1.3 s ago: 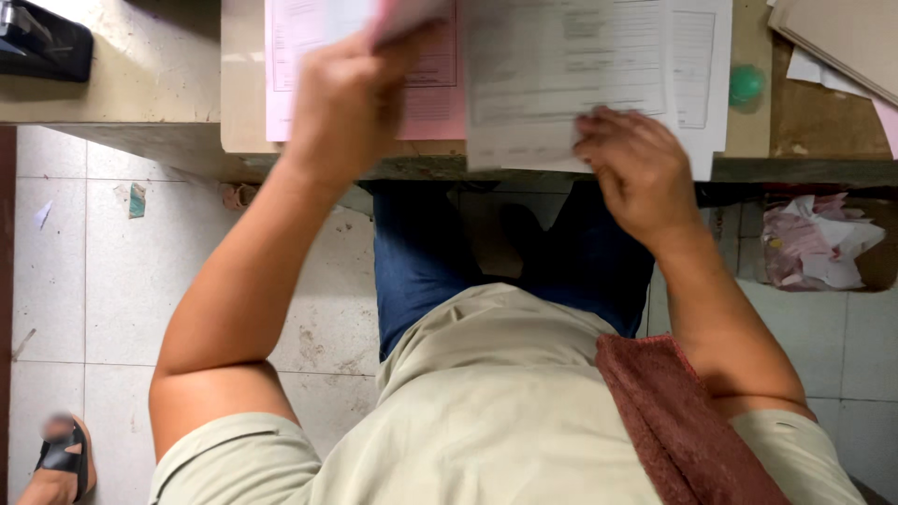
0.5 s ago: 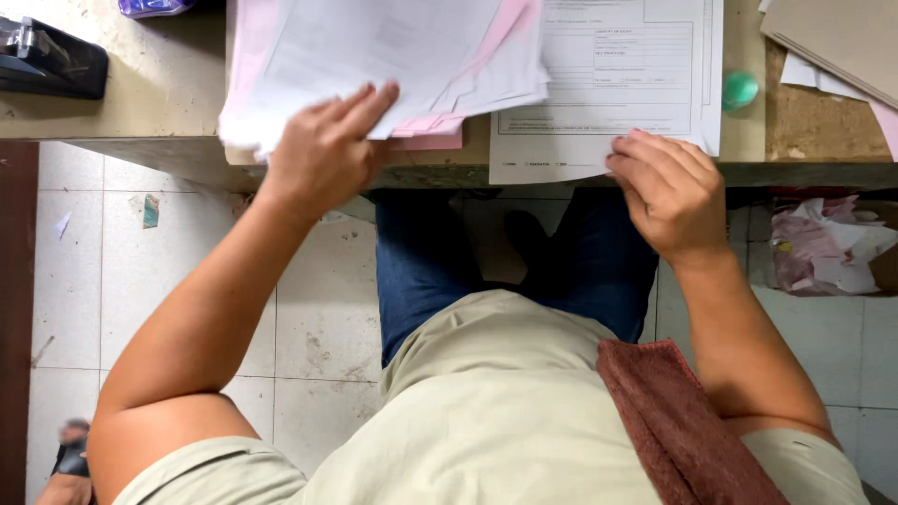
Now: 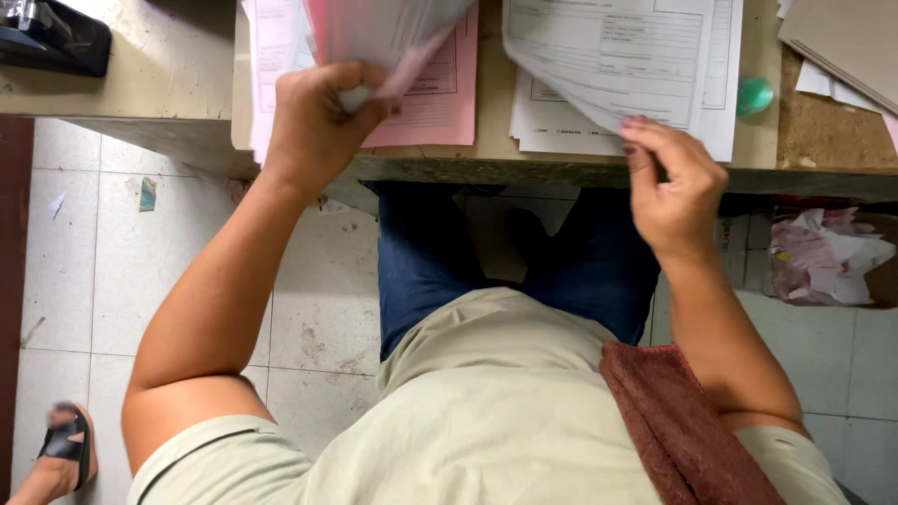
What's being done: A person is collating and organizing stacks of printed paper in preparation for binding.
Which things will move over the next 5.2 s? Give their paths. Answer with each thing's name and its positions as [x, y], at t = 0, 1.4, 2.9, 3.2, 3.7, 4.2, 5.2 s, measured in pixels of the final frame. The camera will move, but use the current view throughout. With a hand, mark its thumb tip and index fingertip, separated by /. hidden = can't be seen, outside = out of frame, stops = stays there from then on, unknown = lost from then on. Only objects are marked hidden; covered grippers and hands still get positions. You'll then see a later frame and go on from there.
stack of mixed white and pink forms: [376, 39] [503, 72] [526, 80] [516, 49] [379, 51] [376, 38] [368, 57]
white printed form: [610, 56] [673, 70] hidden hidden hidden hidden hidden
white printed form: hidden [532, 142] [677, 71] [677, 71] hidden hidden hidden
white printed form: hidden hidden hidden [531, 132] [611, 71] [602, 62] hidden
left hand: [400, 109]/[389, 93] [485, 144]/[506, 112] [536, 165]/[555, 128] [478, 101]/[536, 36] [383, 128]/[375, 142] [378, 104]/[366, 106] [395, 166]/[364, 162]
right hand: [628, 139]/[621, 133] [562, 144]/[562, 150] [566, 142]/[561, 150] [549, 178]/[572, 151] [677, 144]/[645, 138] [632, 154]/[615, 140] [633, 159]/[631, 134]

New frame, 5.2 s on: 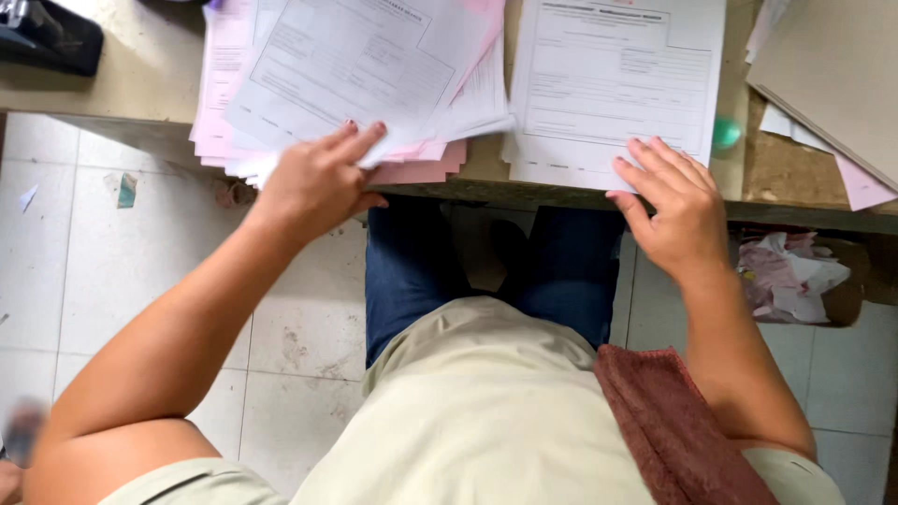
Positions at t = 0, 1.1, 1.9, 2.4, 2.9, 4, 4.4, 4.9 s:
stack of mixed white and pink forms: [368, 77] [475, 102] [393, 107] [435, 98] hidden [519, 149] [507, 124] [491, 103]
white printed form: [615, 87] [644, 114] hidden hidden hidden hidden hidden hidden
white printed form: hidden hidden [605, 132] [673, 129] [673, 129] hidden hidden hidden
white printed form: hidden hidden hidden [552, 149] [540, 123] [680, 143] hidden hidden
left hand: [391, 183]/[359, 177] [489, 186]/[493, 155] [396, 159]/[405, 165] [423, 143]/[455, 128] unknown
right hand: [616, 186]/[615, 163] [532, 200]/[522, 199] [631, 188]/[619, 177] [585, 200]/[567, 195] [577, 196]/[558, 183] [522, 195]/[508, 187] [520, 195]/[509, 186] [566, 184]/[591, 148]

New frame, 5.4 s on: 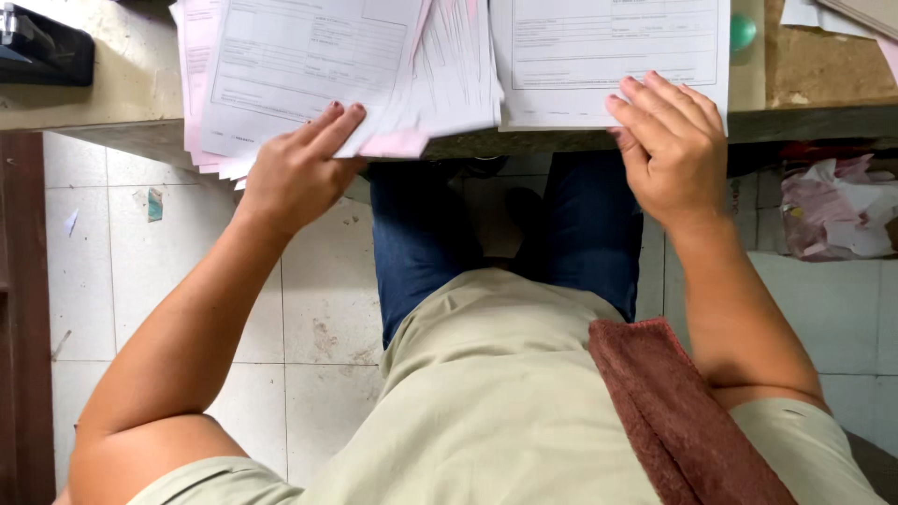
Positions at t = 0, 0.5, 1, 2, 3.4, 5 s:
stack of mixed white and pink forms: [344, 70] [355, 41] [458, 47] [406, 44] [338, 51] hidden
white printed form: [610, 49] [596, 32] [641, 30] hidden hidden hidden
left hand: [366, 160]/[356, 160] [383, 91]/[387, 70] [451, 119]/[491, 89] [364, 53]/[365, 16] [336, 47]/[339, 54] unknown
right hand: [617, 121]/[608, 103] [610, 101]/[596, 85] [532, 127]/[546, 88] [592, 134]/[604, 96] [551, 115]/[541, 107] [595, 108]/[595, 103]

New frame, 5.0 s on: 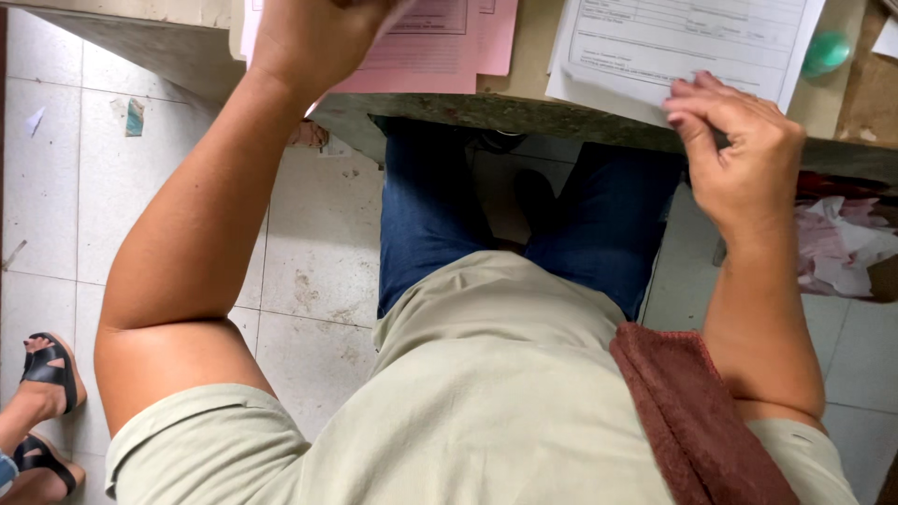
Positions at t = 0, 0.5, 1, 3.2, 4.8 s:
stack of mixed white and pink forms: hidden [552, 26] outside outside outside
white printed form: [681, 42] [751, 37] hidden hidden hidden
right hand: [667, 108]/[668, 102] [607, 101]/[638, 77] [641, 119]/[666, 81] outside outside

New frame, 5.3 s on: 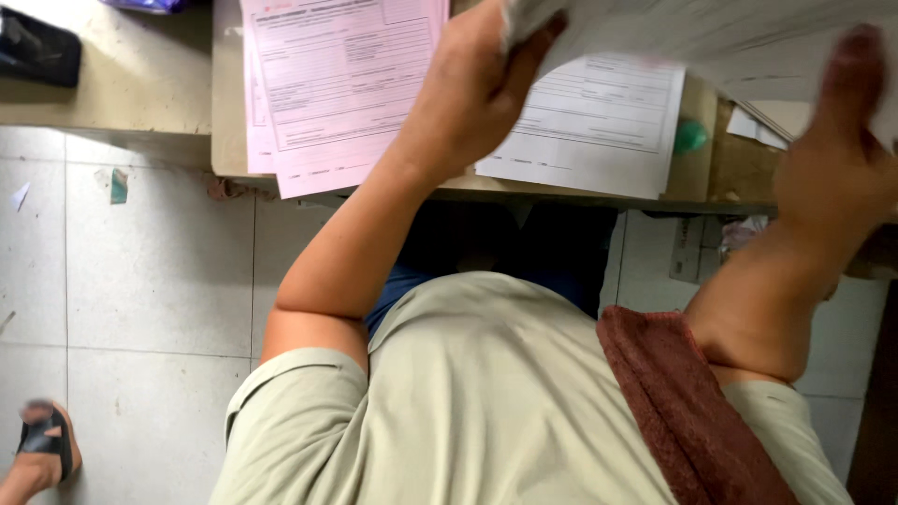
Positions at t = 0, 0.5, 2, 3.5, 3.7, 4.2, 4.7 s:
stack of mixed white and pink forms: [695, 31] [689, 57] [734, 80] [704, 59] [632, 79] [648, 40] [632, 81]

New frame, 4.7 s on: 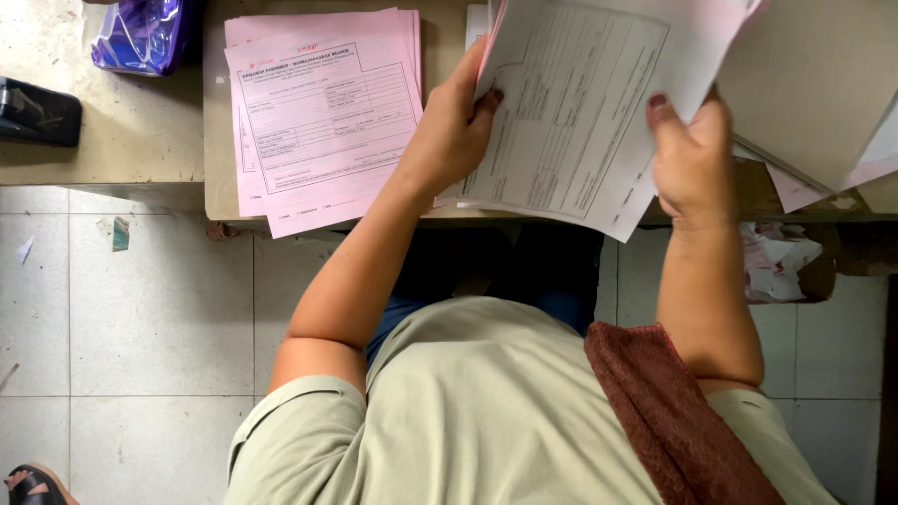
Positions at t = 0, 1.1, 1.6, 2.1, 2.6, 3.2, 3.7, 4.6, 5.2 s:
stack of mixed white and pink forms: [589, 105] [619, 83] [617, 76] [575, 43] [594, 105] [570, 69] [595, 106] [549, 55] [557, 72]
left hand: [491, 92]/[503, 26] [511, 61]/[514, 2] [519, 81]/[508, 30] unknown
right hand: [661, 91]/[666, 58] [703, 65]/[733, 19] [685, 91]/[749, 27] [634, 57]/outside [699, 82]/[713, 50] [579, 96]/[586, 45] [651, 106]/[661, 82] [626, 27]/outside unknown

